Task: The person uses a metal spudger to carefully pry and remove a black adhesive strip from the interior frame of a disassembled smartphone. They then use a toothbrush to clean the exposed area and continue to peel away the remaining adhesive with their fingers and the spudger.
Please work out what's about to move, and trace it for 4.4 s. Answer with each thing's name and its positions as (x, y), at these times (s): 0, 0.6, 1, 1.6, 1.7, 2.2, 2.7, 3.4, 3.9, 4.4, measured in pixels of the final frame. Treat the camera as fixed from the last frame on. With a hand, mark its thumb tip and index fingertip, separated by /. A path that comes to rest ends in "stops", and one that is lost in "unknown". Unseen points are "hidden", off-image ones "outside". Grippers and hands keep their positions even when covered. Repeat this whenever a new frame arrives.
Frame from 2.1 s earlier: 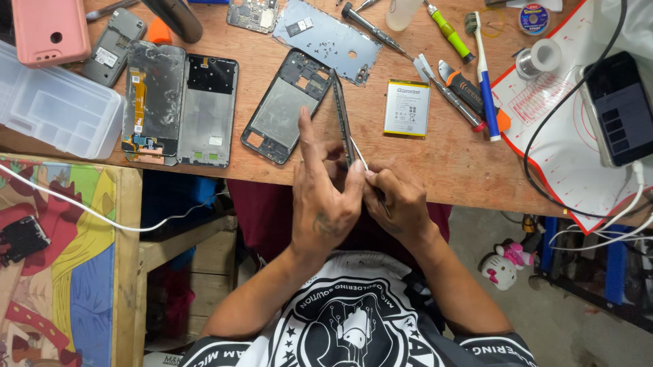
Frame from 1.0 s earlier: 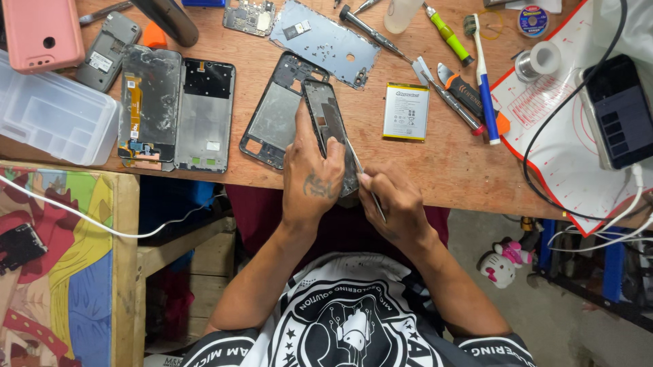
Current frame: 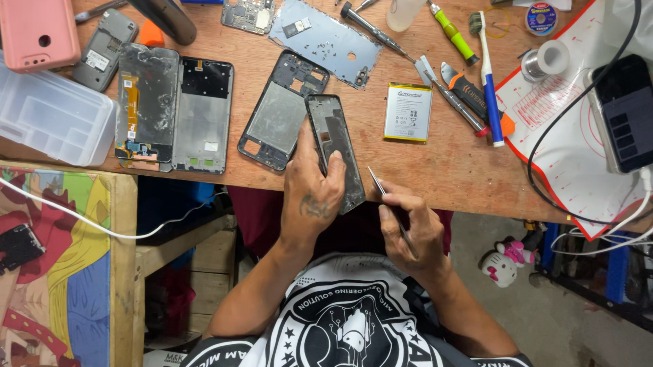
metal tweezers (spudger): (393, 212) (398, 217) (389, 219) (385, 216) (382, 210) (392, 233) (387, 237) stops
right hand: (382, 204)/(390, 193) (391, 206)/(389, 199) (382, 208)/(382, 206) (379, 203)/(379, 200) (377, 198)/(378, 194) (382, 223)/(388, 218) (378, 229)/(381, 222) stops

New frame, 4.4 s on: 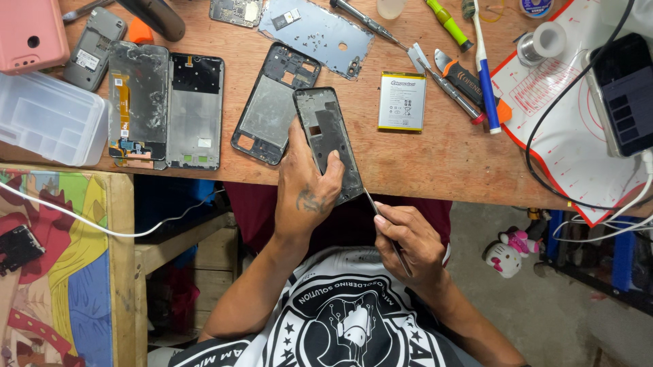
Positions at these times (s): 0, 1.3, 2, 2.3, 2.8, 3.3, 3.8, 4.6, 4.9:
metal tweezers (spudger): (387, 230) (385, 230) (379, 213) (378, 207) (377, 206) (373, 195) (381, 214) (387, 203) (387, 206)
right hand: (374, 224)/(377, 217) (374, 219)/(377, 216) (371, 213)/(373, 206) (370, 203)/(372, 197) (368, 201)/(370, 194) (366, 193)/(367, 187) (372, 210)/(373, 202) (375, 190)/(381, 191) (376, 192)/(382, 193)

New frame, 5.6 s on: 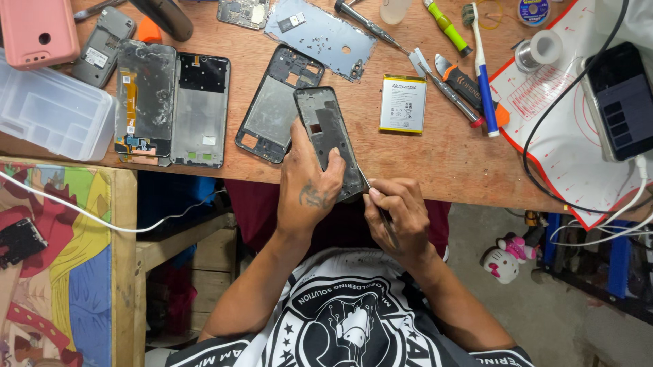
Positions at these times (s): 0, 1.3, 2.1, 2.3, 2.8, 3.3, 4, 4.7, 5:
metal tweezers (spudger): (379, 208) (384, 208) (382, 202) (382, 202) (377, 190) (378, 184) (382, 191) (375, 183) (378, 192)
right hand: (366, 193)/(375, 197) (371, 191)/(379, 195) (370, 186)/(377, 191) (370, 187)/(377, 192) (365, 175)/(372, 178) (365, 171)/(373, 172) (368, 176)/(374, 177) (363, 169)/(370, 168) (365, 176)/(372, 178)

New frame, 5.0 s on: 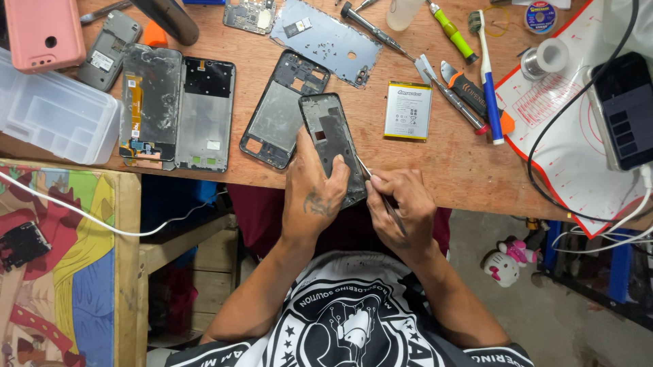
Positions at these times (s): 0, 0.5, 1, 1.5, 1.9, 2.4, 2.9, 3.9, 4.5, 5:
black smartphone midframe with adhesive: (332, 149) (330, 147) (340, 156) (359, 159) (355, 159) (345, 158) (344, 160) (334, 160) (341, 168) (351, 166)
metal tweezers (spudger): (382, 196) (407, 155) (393, 161) (391, 167) (388, 168) (400, 171) (415, 178) (426, 195) (405, 158) (408, 159)
left hand: (340, 156)/(317, 124) (337, 155)/(320, 124) (345, 175)/(324, 129) (359, 188)/(345, 134) (355, 189)/(341, 135) (350, 181)/(331, 136) (349, 183)/(332, 140) (339, 173)/(321, 133) (345, 187)/(331, 144) (352, 193)/(338, 139)
right hand: (369, 180)/(376, 181) (383, 152)/(383, 145) (365, 162)/(375, 159) (371, 176)/(378, 172) (367, 179)/(378, 175) (367, 172)/(388, 179) (377, 176)/(400, 181) (385, 192)/(408, 198) (370, 165)/(384, 160) (374, 166)/(395, 166)

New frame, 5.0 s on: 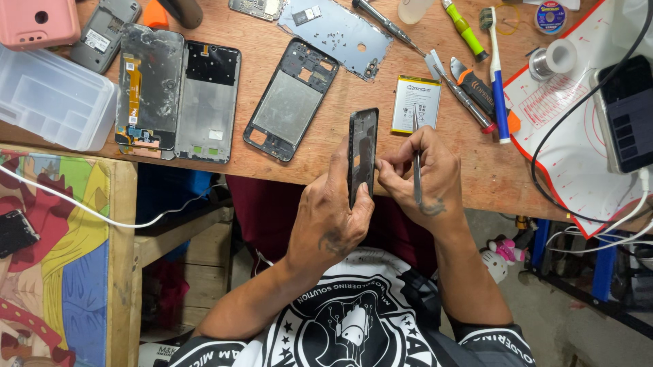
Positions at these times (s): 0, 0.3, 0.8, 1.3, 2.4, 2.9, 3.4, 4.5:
black smartphone midframe with adhesive: (363, 159) (362, 158) (362, 159) (360, 156) (333, 153) (343, 145) (336, 155) (347, 163)
metal tweezers (spudger): (416, 155) (417, 157) (410, 165) (413, 167) (444, 184) (431, 189) (485, 208) (404, 185)
left hand: (363, 187)/(351, 131) (361, 188)/(349, 132) (361, 185)/(349, 132) (360, 183)/(347, 133) (335, 163)/(333, 137) (347, 154)/(343, 107) (347, 163)/(338, 167) (358, 180)/(350, 181)
right hand: (382, 160)/(403, 161) (380, 160)/(405, 162) (376, 163)/(398, 170) (379, 165)/(400, 171) (470, 179)/(423, 158) (416, 183)/(408, 175) (469, 200)/(443, 194) (364, 204)/(379, 183)

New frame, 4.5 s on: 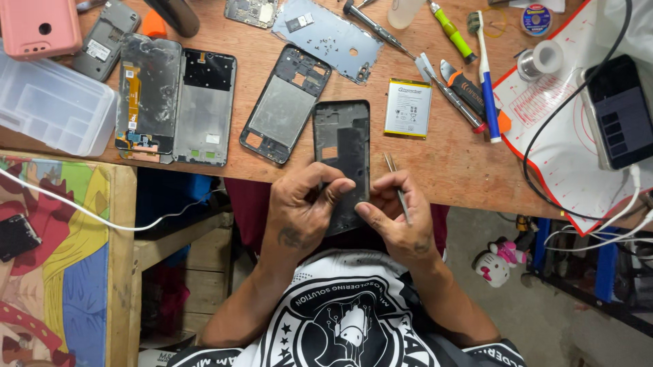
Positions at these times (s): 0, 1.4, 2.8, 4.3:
black smartphone midframe with adhesive: (342, 166) (314, 188) (339, 182) (340, 178)
metal tweezers (spudger): (398, 188) (409, 189) (398, 195) (378, 198)
left hand: (353, 182)/(345, 183) (292, 150)/(311, 111) (334, 159)/(332, 135) (333, 161)/(307, 111)
right hand: (359, 207)/(374, 186) (392, 194)/(390, 188) (391, 195)/(388, 173) (370, 192)/(377, 193)

